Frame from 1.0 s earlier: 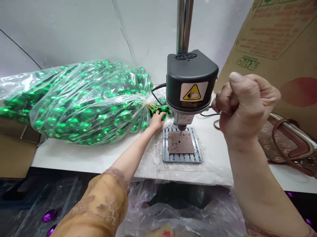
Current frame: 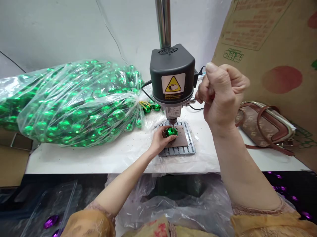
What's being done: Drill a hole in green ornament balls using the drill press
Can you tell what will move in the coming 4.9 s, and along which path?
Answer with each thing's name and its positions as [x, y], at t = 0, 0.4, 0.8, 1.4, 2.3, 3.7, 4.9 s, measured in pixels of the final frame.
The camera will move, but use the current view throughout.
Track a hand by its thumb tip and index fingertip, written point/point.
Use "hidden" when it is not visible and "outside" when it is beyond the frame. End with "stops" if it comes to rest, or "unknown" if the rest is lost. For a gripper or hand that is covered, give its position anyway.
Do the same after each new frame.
green ornament ball: [157, 107] [157, 107] [157, 107] [157, 107] [157, 107] [157, 113] [171, 133]
left hand: [177, 135]/[172, 127] [180, 137]/[174, 127] [179, 137]/[174, 127] [179, 137]/[174, 127] [179, 137]/[173, 127] [158, 114]/[157, 111] [177, 137]/[172, 127]
right hand: [211, 62]/[214, 94] [211, 65]/[213, 95] [208, 87]/[215, 113] [205, 107]/[215, 124] [204, 90]/[213, 115] [206, 66]/[214, 94] [218, 56]/[215, 93]

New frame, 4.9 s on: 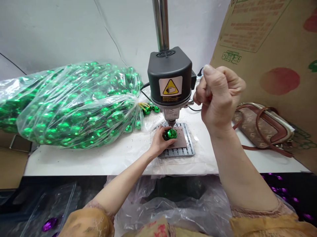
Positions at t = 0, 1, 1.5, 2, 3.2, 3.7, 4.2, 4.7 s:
drill press feed lever: [194, 101] [192, 103] [192, 106] [192, 107] [190, 101] [189, 98] [191, 100] [192, 101]
green ornament ball: [170, 134] [173, 134] [173, 135] [173, 135] [167, 185] hidden hidden hidden
green ornament ball: [157, 109] [157, 109] [157, 109] [157, 109] [157, 109] [156, 112] [155, 115] [165, 132]
left hand: [176, 139]/[172, 128] [178, 138]/[172, 129] [179, 139]/[172, 129] [179, 139]/[172, 129] [161, 136]/[164, 134] unknown
right hand: [214, 60]/[213, 95] [206, 80]/[211, 108] [204, 104]/[215, 123] [200, 115]/[214, 130] [203, 73]/[211, 99] [203, 72]/[211, 99] [202, 70]/[211, 100] [204, 68]/[213, 98]

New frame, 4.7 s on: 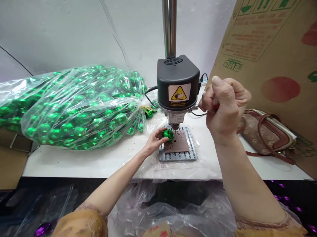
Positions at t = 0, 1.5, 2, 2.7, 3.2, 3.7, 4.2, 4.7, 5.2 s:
green ornament ball: [168, 135] [176, 138] [176, 138] [174, 138] [171, 194] hidden hidden hidden hidden
green ornament ball: [149, 113] [149, 113] [149, 113] [149, 113] [149, 113] [157, 123] [166, 134] [173, 137] [176, 138]
left hand: [169, 137]/[167, 128] [180, 143]/[174, 133] [180, 142]/[174, 133] [179, 142]/[172, 135] [167, 146]/[170, 143] [159, 114]/[160, 107] [165, 127]/[167, 126] [177, 142]/[173, 133] [179, 142]/[175, 132]
right hand: [213, 76]/[220, 104] [212, 108]/[219, 128] [207, 120]/[218, 134] [209, 89]/[217, 113] [211, 81]/[217, 109] [213, 82]/[216, 109] [215, 82]/[217, 109] [216, 84]/[217, 109] [213, 96]/[219, 119]

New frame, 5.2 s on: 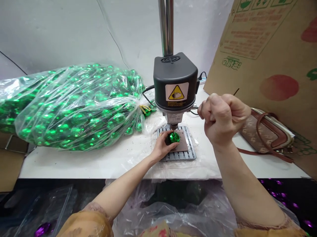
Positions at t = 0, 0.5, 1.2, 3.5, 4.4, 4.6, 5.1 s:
drill press feed lever: [198, 108] [197, 111] [197, 114] [193, 105] stops
green ornament ball: hidden hidden hidden hidden [149, 121] [148, 121] [145, 127]
left hand: [178, 142]/[174, 131] [178, 142]/[174, 132] [179, 143]/[174, 133] [155, 118]/[153, 113] [151, 129]/[155, 118] [151, 131]/[154, 117] [167, 129]/[168, 122]
right hand: [211, 96]/[218, 119] [208, 113]/[217, 131] [201, 125]/[213, 139] [206, 84]/[215, 107] [209, 81]/[216, 108] stops

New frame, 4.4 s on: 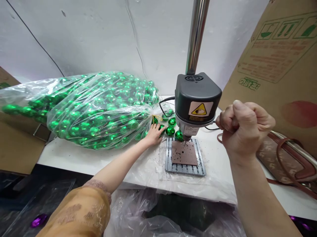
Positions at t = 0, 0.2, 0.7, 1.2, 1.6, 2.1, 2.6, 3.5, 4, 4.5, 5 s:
green ornament ball: [179, 136] [179, 136] [177, 133] [174, 141] [181, 145] [186, 149] [186, 149] [186, 149] [190, 226] hidden hidden
green ornament ball: [172, 122] [172, 122] [172, 122] [172, 122] [172, 122] [172, 122] [172, 122] [172, 122] [172, 122] [171, 127] [183, 145]
left hand: [162, 136]/[166, 126] [161, 138]/[166, 125] [178, 138]/[180, 131] [173, 138]/[173, 134] [184, 148]/[180, 138] [190, 155]/[184, 143] [191, 155]/[184, 143] [191, 154]/[183, 143] [182, 172]/[179, 165] [176, 129]/[173, 126] [183, 148]/[180, 139]
right hand: [234, 102]/[239, 126] [233, 103]/[240, 127] [233, 103]/[240, 126] [235, 103]/[239, 126] [238, 100]/[241, 126] [243, 100]/[241, 125] [233, 124]/[239, 144] [227, 118]/[236, 140] [232, 99]/[239, 123] stops

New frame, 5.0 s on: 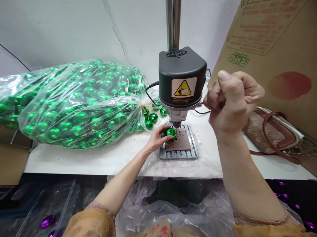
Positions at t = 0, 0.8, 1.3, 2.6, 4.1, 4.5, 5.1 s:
green ornament ball: [171, 133] [177, 136] [176, 136] [182, 180] hidden hidden hidden
green ornament ball: [154, 118] [154, 118] [154, 118] [154, 118] [173, 133] [176, 136] [176, 135]
left hand: [175, 136]/[171, 127] [182, 141]/[176, 130] [182, 141]/[176, 130] [189, 191]/[180, 170] [175, 133]/[172, 126] [180, 140]/[175, 130] [181, 141]/[176, 130]
right hand: [219, 71]/[227, 101] [221, 88]/[225, 115] [217, 107]/[224, 128] [220, 83]/[223, 110] [224, 82]/[226, 111] [222, 82]/[224, 110] [218, 104]/[225, 125]

